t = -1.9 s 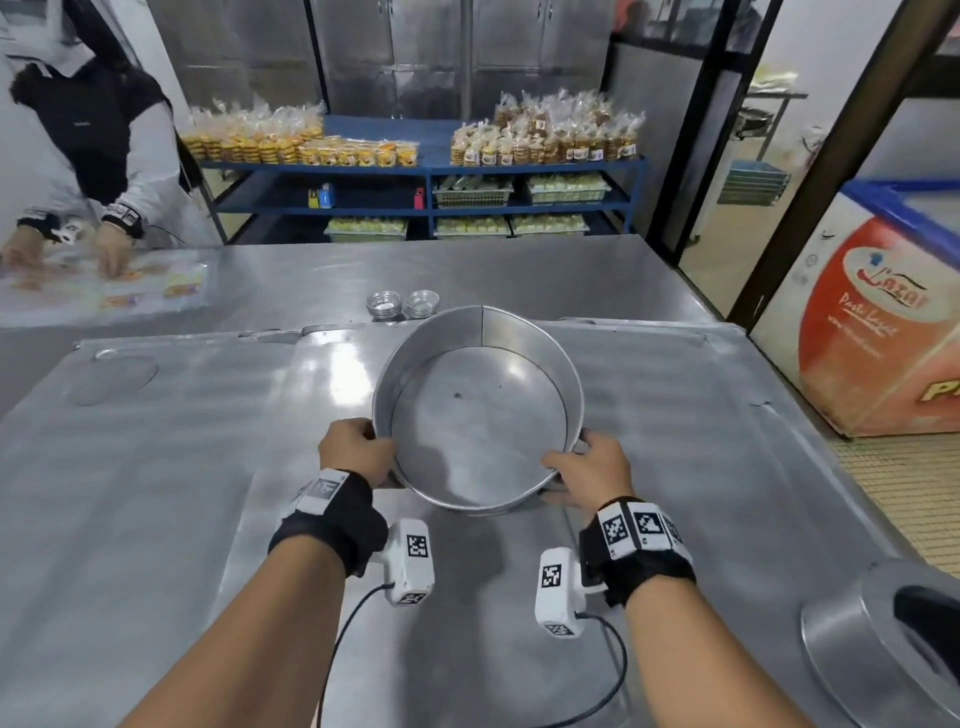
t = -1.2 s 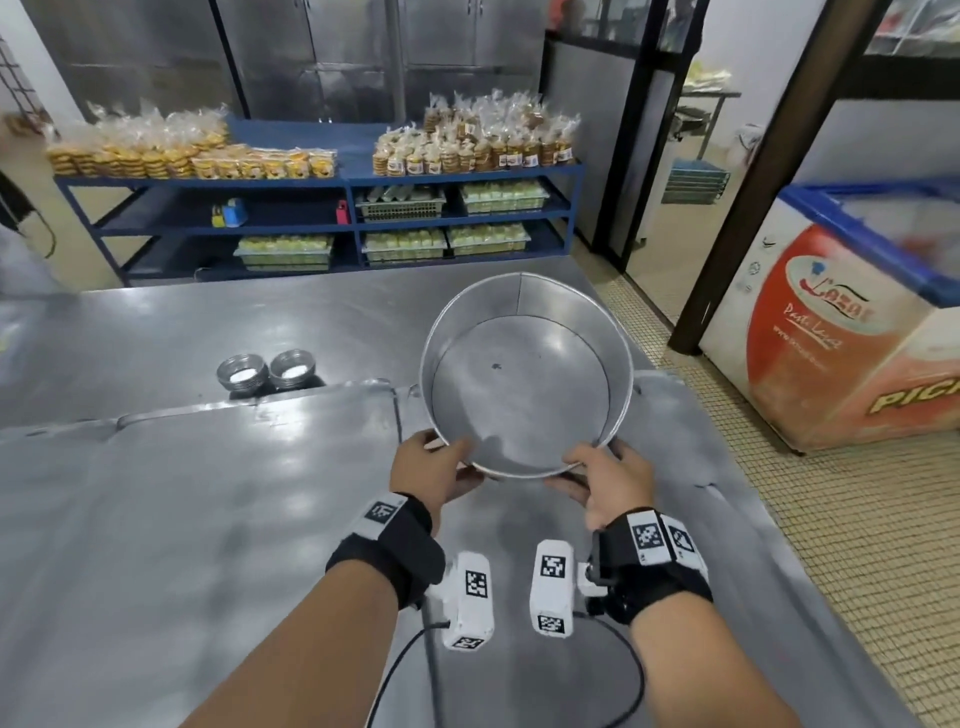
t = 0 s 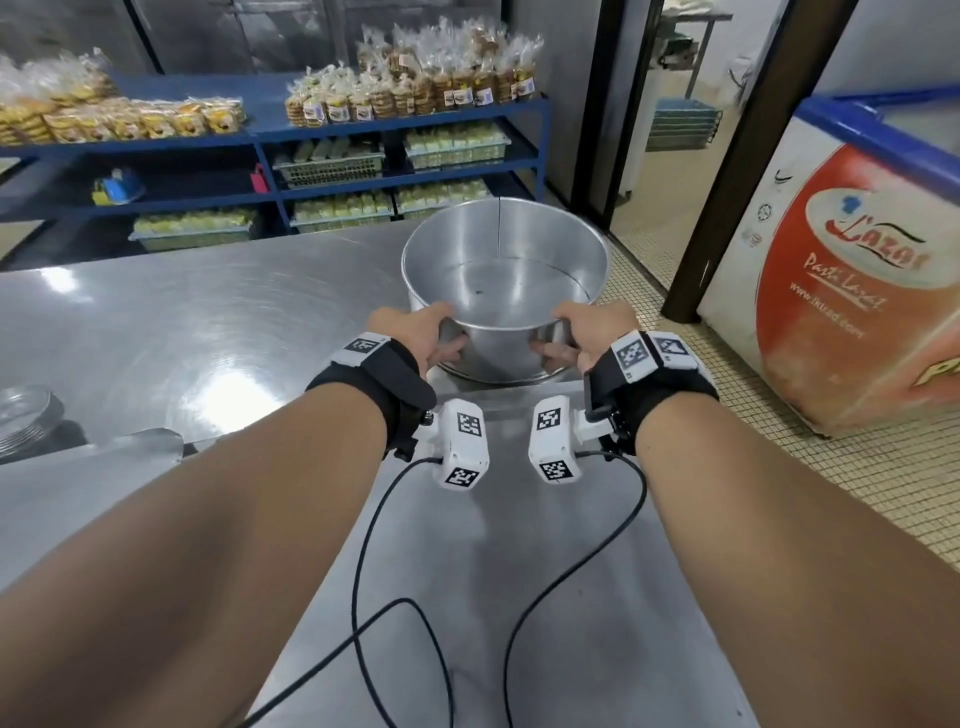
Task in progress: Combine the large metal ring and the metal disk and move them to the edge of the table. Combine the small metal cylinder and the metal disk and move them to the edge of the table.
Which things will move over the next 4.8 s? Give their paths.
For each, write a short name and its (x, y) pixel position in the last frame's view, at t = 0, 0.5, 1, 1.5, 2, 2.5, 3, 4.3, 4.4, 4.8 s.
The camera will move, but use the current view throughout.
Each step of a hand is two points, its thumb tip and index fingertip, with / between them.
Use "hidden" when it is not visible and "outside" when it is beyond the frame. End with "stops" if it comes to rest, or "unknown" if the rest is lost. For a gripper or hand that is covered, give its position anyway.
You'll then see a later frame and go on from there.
left hand: (454, 313)/(443, 325) (482, 327)/(466, 329) (547, 590)/(482, 532) unknown
right hand: (551, 320)/(557, 316) (545, 327)/(567, 331) (662, 689)/(731, 561) unknown

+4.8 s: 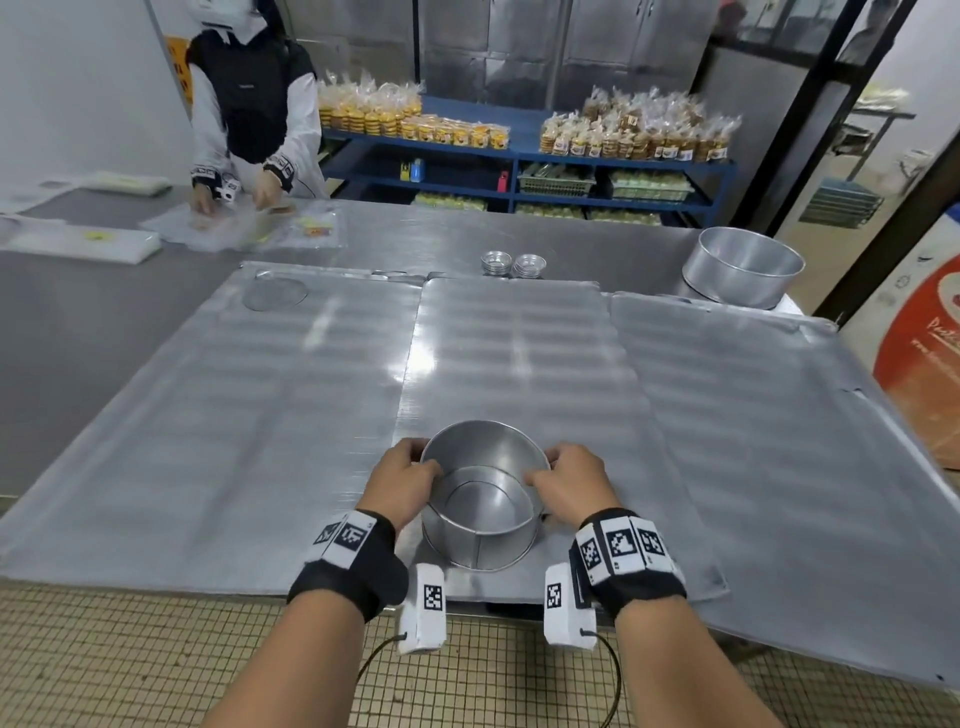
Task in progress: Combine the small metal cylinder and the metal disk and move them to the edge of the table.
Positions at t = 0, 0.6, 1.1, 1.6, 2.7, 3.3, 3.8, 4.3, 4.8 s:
small metal disk: (276, 293) (276, 293) (276, 293) (274, 288) (266, 261) (347, 258) (468, 380) (483, 472) (485, 492)
left hand: (436, 471)/(441, 450) (404, 379)/(381, 395) (267, 328)/(253, 334) (266, 307)/(246, 295) (264, 265)/(233, 255) (341, 260)/(306, 232) (462, 387)/(447, 337) (454, 436)/(477, 434) (455, 453)/(466, 461)
right hand: (531, 474)/(535, 475) (410, 387)/(432, 382) (304, 326)/(315, 321) (282, 303)/(302, 297) (291, 271)/(300, 251) (376, 261)/(389, 223) (502, 376)/(500, 339) (521, 456)/(506, 429) (515, 471)/(502, 462)

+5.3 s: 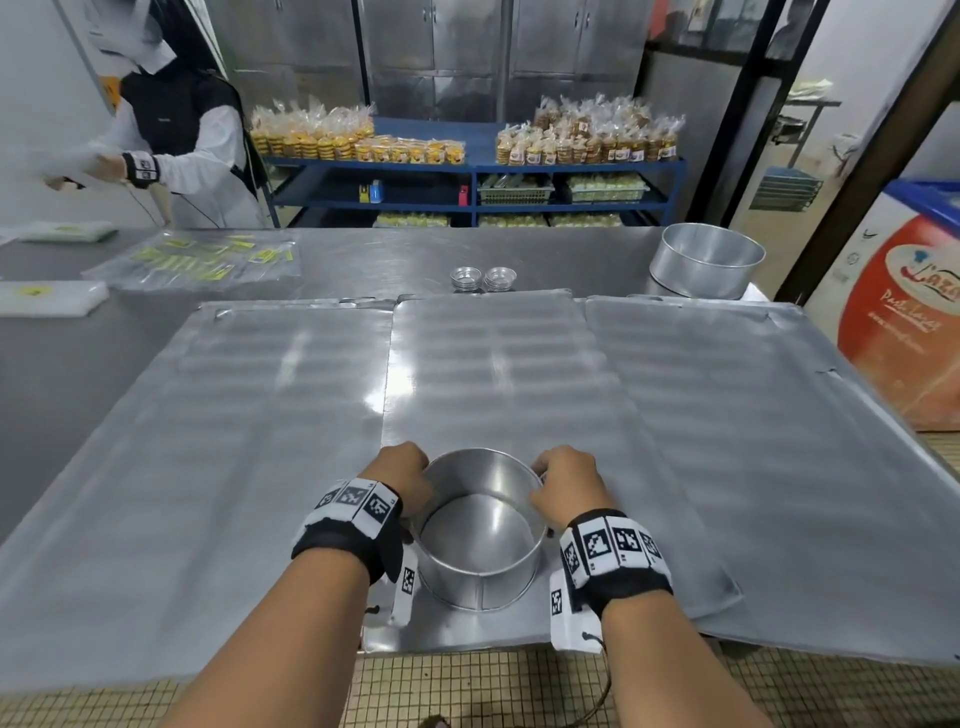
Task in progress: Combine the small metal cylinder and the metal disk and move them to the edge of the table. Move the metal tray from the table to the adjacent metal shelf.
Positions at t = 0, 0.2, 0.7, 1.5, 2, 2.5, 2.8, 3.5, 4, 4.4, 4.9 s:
small metal cylinder: (480, 527) (482, 507) (503, 384) (583, 293) (593, 259) (586, 268) stops
small metal disk: (477, 534) (478, 507) (496, 365) (587, 271) (598, 254) (592, 262) (592, 260) hidden hidden hidden hidden
flat metal tray: (507, 425) (507, 425) (507, 425) (507, 425) (507, 425) (507, 425) (507, 425) (507, 425) (507, 425) (521, 420) (543, 441)
left hand: (420, 485)/(420, 487) (415, 459)/(421, 466) (446, 366)/(463, 357) (564, 292)/(555, 280) (586, 263)/(574, 261) (579, 263)/(573, 264) (577, 259)/(575, 263) (548, 361)/(527, 353) (488, 481)/(476, 444) (462, 511)/(377, 479) (460, 514)/(388, 537)
right hand: (545, 492)/(526, 481) (545, 464)/(521, 454) (539, 383)/(535, 362) (611, 303)/(621, 282) (616, 268)/(616, 264) (613, 257)/(613, 268) (609, 251)/(609, 269) (592, 357)/(594, 357) (591, 470)/(618, 452) (589, 499)/(676, 483) unknown

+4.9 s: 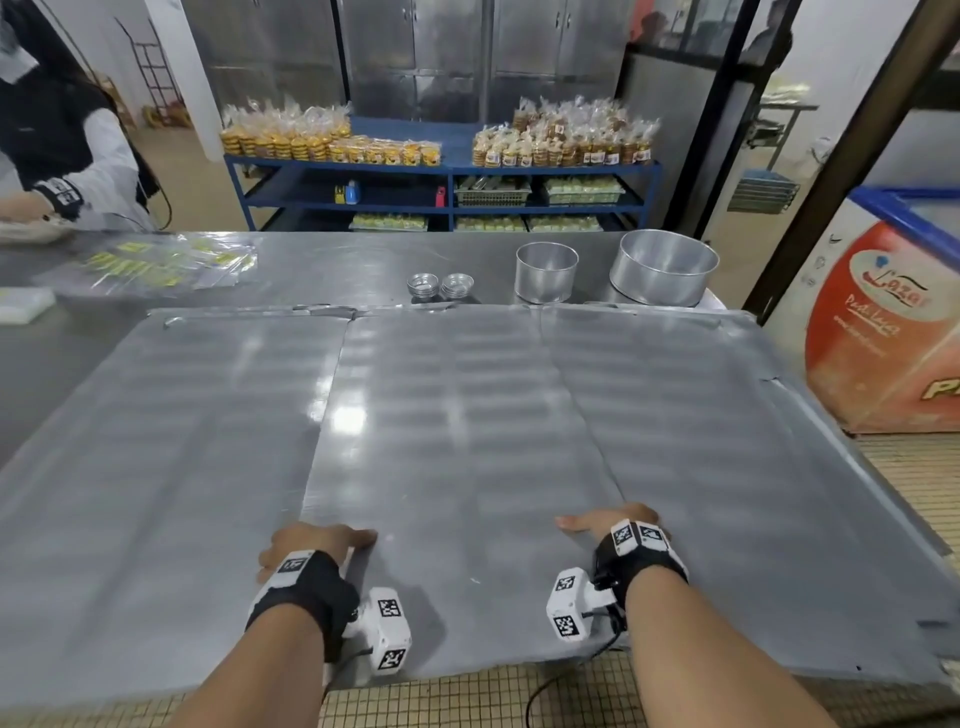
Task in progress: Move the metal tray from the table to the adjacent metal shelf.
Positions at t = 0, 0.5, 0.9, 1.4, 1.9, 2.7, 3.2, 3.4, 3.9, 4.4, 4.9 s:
flat metal tray: (465, 458) (505, 471) (573, 479) (633, 486) (633, 464) (633, 467) (628, 464) (628, 466) (606, 489) (562, 535) (555, 567)
left hand: (383, 531)/(314, 554) (454, 570)/(370, 594) (549, 585)/(474, 594) (635, 578)/(549, 581) (614, 516)/(535, 520) (625, 525)/(546, 530) (622, 531)/(548, 524) (630, 550)/(549, 540) (591, 599)/(515, 592) (513, 712)/(425, 698) outside

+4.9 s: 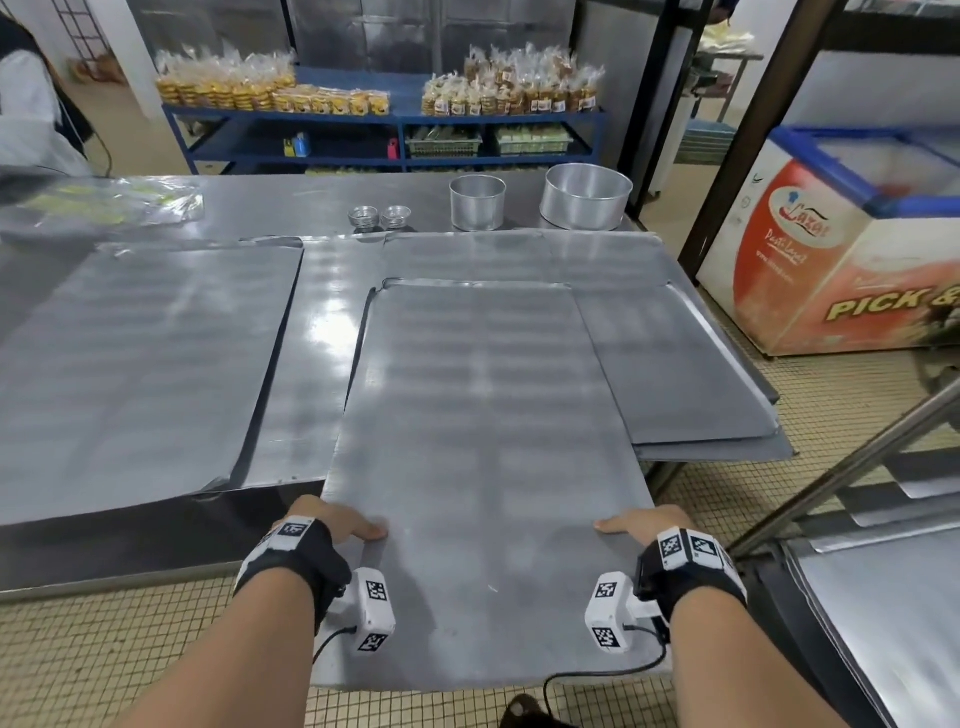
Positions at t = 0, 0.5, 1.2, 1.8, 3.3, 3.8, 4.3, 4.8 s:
flat metal tray: (483, 447) (489, 441) (501, 429) (501, 410) outside outside (799, 712) (863, 703)
left hand: (396, 535)/(343, 539) (380, 460)/(355, 489) (398, 429)/(364, 454) (404, 369)/(374, 370) (509, 621)/(471, 580) (613, 594)/(578, 565) (681, 563)/(643, 533) (742, 561)/(695, 531)
right hand: (588, 530)/(629, 538) (586, 459)/(630, 473) (601, 452)/(648, 467) (589, 477)/(615, 513) outside outside outside outside

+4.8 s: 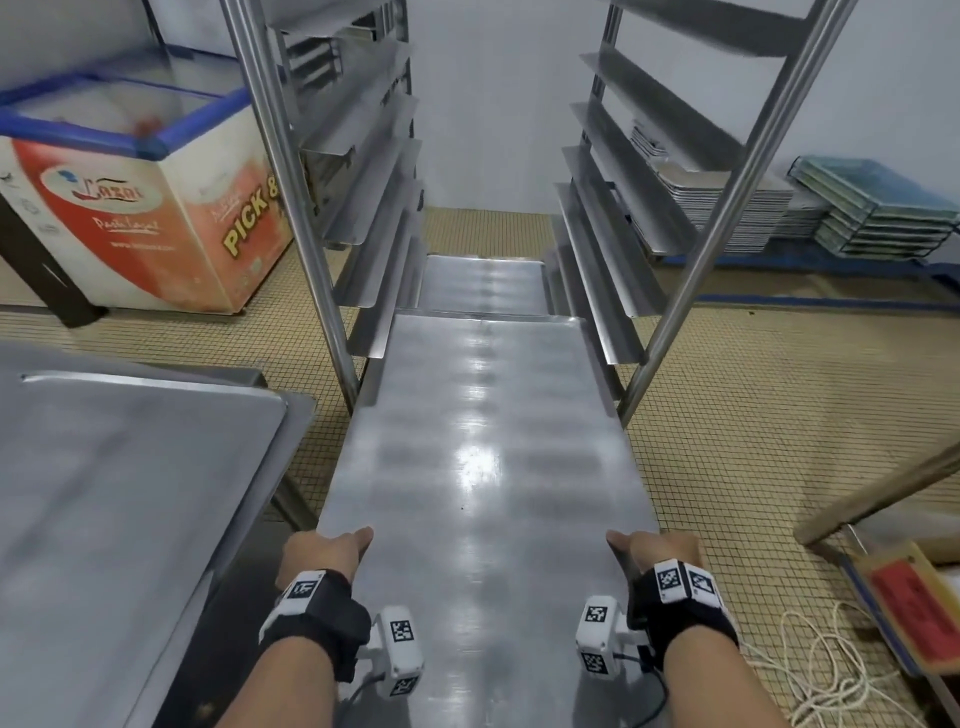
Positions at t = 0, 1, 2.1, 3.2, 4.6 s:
flat metal tray: (487, 503) (495, 362) (489, 361) (495, 306) (494, 274)
left hand: (372, 528)/(331, 551) (404, 411)/(359, 436) (468, 516)/(431, 454) (430, 459)/(446, 408) (427, 437)/(428, 389)
right hand: (614, 543)/(648, 551) (578, 419)/(605, 423) (536, 493)/(570, 458) (555, 462)/(547, 408) (532, 420)/(537, 379)

